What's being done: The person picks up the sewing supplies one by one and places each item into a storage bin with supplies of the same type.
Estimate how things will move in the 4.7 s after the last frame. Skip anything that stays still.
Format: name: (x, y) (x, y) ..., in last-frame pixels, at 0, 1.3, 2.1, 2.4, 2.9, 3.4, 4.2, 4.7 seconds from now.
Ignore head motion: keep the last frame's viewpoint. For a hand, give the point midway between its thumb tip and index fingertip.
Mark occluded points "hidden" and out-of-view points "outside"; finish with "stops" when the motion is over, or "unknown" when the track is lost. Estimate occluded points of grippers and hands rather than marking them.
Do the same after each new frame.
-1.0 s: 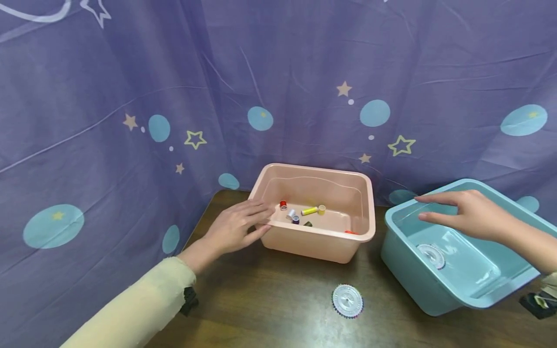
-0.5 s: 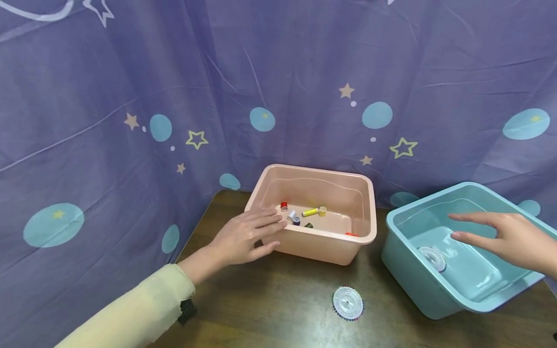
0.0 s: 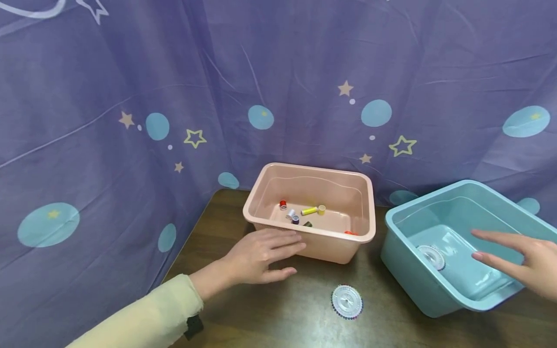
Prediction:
left hand: (294, 259) (319, 289) (322, 291) (324, 291) (328, 291) (334, 296) (340, 299) (340, 300)
right hand: (465, 244) (473, 283) (470, 300) stops

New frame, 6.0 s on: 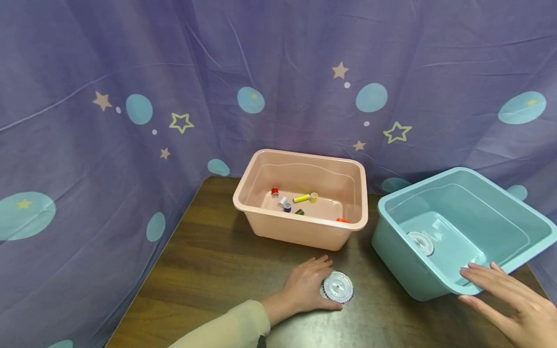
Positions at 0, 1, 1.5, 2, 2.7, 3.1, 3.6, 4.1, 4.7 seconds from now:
white round wheel of sewing pins: (338, 287) (338, 287) (337, 287) (335, 284) (334, 275) (338, 270) (350, 255) (367, 233) (384, 214)
left hand: (332, 289) (334, 287) (332, 288) (331, 283) (331, 276) (335, 271) (345, 256) (363, 235) (381, 215)

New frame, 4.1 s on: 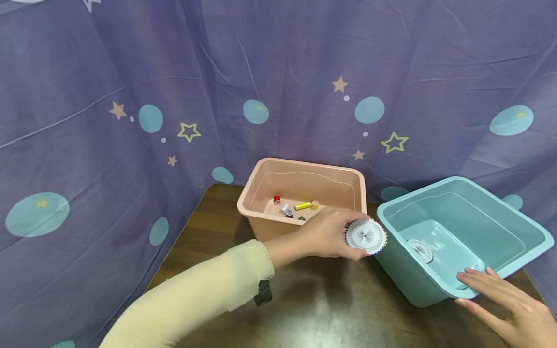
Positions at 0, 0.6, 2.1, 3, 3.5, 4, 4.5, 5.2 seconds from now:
white round wheel of sewing pins: (366, 236) (382, 218) (438, 221) (445, 227) (446, 230) (442, 233) (419, 250) (419, 250)
left hand: (362, 238) (379, 219) (433, 222) (441, 229) (440, 233) (435, 236) (436, 234) (430, 231)

